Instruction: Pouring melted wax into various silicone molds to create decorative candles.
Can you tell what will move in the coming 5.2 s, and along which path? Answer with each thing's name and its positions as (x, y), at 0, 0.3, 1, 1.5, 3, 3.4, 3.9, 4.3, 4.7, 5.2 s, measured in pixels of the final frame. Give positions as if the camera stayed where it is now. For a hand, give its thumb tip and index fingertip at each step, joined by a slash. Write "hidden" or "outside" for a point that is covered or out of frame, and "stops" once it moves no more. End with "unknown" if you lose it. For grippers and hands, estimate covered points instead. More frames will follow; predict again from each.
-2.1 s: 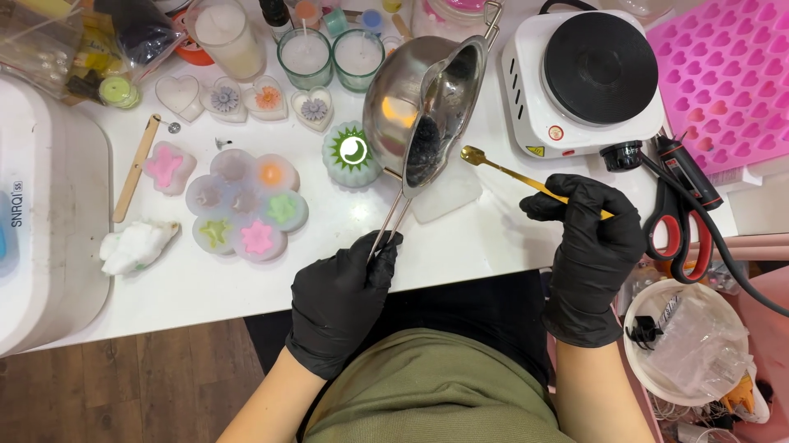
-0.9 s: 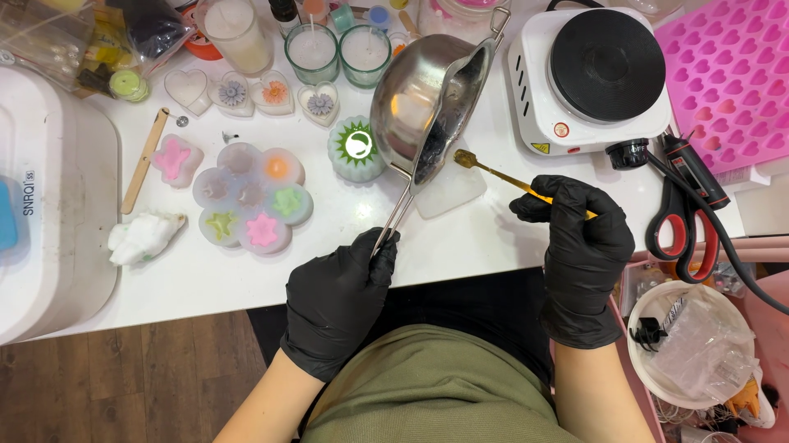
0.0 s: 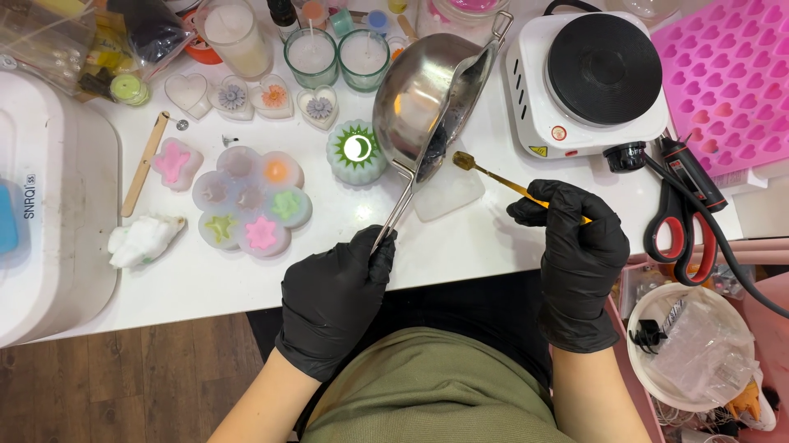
stainless steel melting pot: (433, 106) (433, 104) (434, 105) (437, 104) (397, 123) (402, 154) (409, 156) (415, 155) stops
long gold spoon: (520, 190) (521, 189) (529, 186) (522, 175) (513, 190) (505, 205) stops
left hand: (386, 244)/(378, 230) (385, 242)/(377, 229) (386, 243)/(378, 231) (387, 245)/(379, 229) (360, 281)/(362, 262) (359, 302)/(363, 279) (364, 300)/(360, 276) stops
right hand: (560, 198)/(551, 189) (560, 199)/(552, 188) (576, 195)/(564, 188) (566, 195)/(560, 182) (565, 207)/(554, 193) (554, 219)/(544, 206) stops

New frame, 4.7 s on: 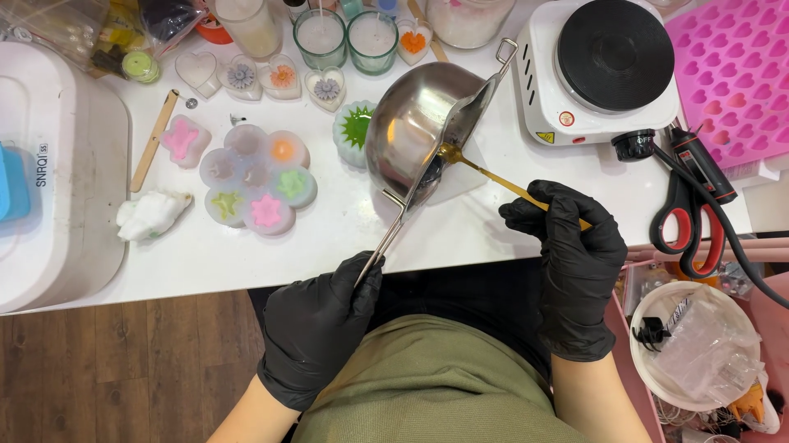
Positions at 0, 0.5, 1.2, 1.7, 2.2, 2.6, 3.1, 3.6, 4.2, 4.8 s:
stainless steel melting pot: (427, 132) (427, 130) (427, 130) (426, 129) (425, 129) (423, 130) (410, 100) (419, 104) (420, 109) (397, 98)
long gold spoon: (513, 188) (515, 189) (515, 189) (513, 188) (510, 187) (509, 179) (516, 156) (506, 161) (488, 174) (513, 198)
left hand: (373, 276)/(367, 251) (371, 273)/(367, 250) (372, 273)/(366, 250) (371, 272)/(366, 249) (370, 271)/(364, 248) (367, 273)/(365, 250) (358, 262)/(356, 240) (358, 263)/(356, 241) (359, 264)/(358, 241) (350, 257)/(349, 235)
right hand: (563, 201)/(550, 188) (564, 202)/(551, 189) (564, 202)/(550, 189) (562, 203)/(551, 190) (556, 201)/(545, 188) (554, 191)/(538, 179) (570, 171)/(557, 158) (549, 174)/(545, 162) (540, 174)/(521, 168) (569, 199)/(546, 195)

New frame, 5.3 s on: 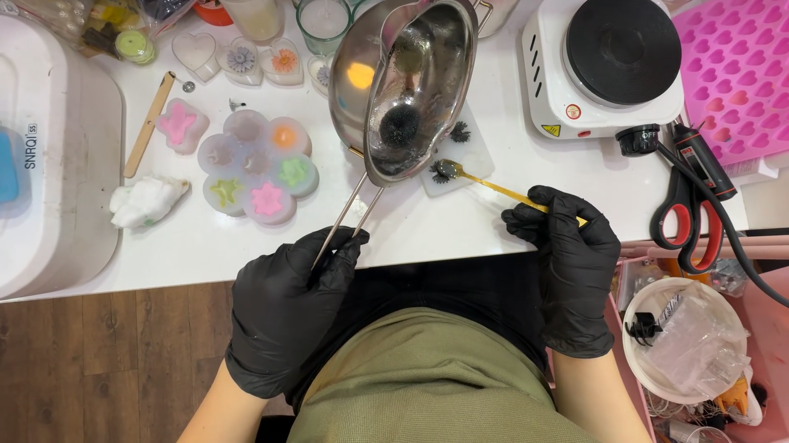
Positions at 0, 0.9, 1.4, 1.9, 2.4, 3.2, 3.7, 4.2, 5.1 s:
stainless steel melting pot: (403, 90) (402, 86) (407, 86) (457, 104) (470, 109) (484, 111) (493, 112) (497, 112) (509, 114)
long gold spoon: (510, 193) (510, 198) (528, 192) (568, 169) (563, 174) (564, 178) stops
left hand: (351, 252)/(351, 232) (349, 251)/(349, 231) (354, 249)/(354, 231) (388, 249)/(384, 227) (391, 244)/(388, 228) (393, 243)/(393, 228) stops
right hand: (562, 200)/(540, 193) (553, 212)/(542, 200) (584, 201)/(567, 192) (627, 196)/(612, 180) (616, 196)/(603, 182) (614, 193)/(600, 183) stops

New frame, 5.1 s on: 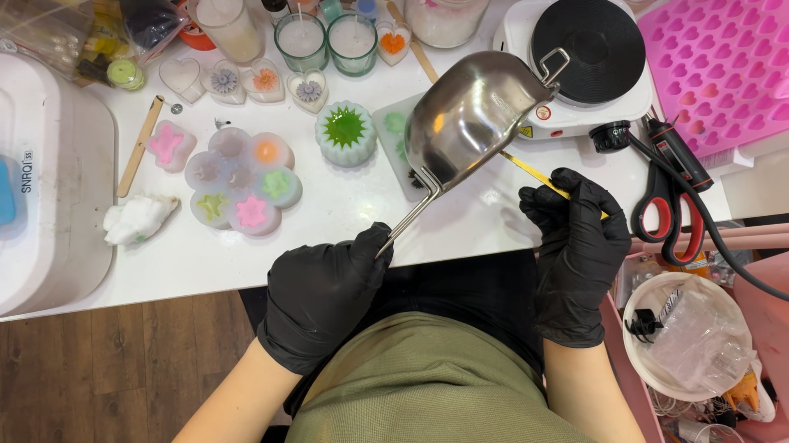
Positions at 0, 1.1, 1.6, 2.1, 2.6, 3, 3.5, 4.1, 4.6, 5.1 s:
stainless steel melting pot: (475, 117) (486, 112) (486, 106) (450, 104) (431, 65) (443, 81) (456, 83) (466, 82) (457, 73) (448, 73)
long gold spoon: (541, 178) (551, 180) (553, 175) (538, 169) (543, 169) (538, 167) (512, 160) (500, 142) (507, 144) (503, 150)
left hand: (381, 248)/(381, 229) (379, 246)/(379, 225) (377, 244)/(378, 223) (367, 239)/(365, 219) (364, 211)/(356, 193) (368, 222)/(364, 205) (366, 222)/(367, 200) (365, 219)/(367, 198) (359, 214)/(360, 194) (354, 216)/(356, 193)
right hand: (585, 188)/(571, 178) (594, 183)/(576, 175) (598, 183)/(581, 173) (595, 187)/(576, 176) (599, 186)/(578, 176) (589, 184)/(575, 170) (536, 187)/(543, 168) (511, 167)/(520, 145) (531, 172)/(536, 153) (529, 174)/(534, 153)

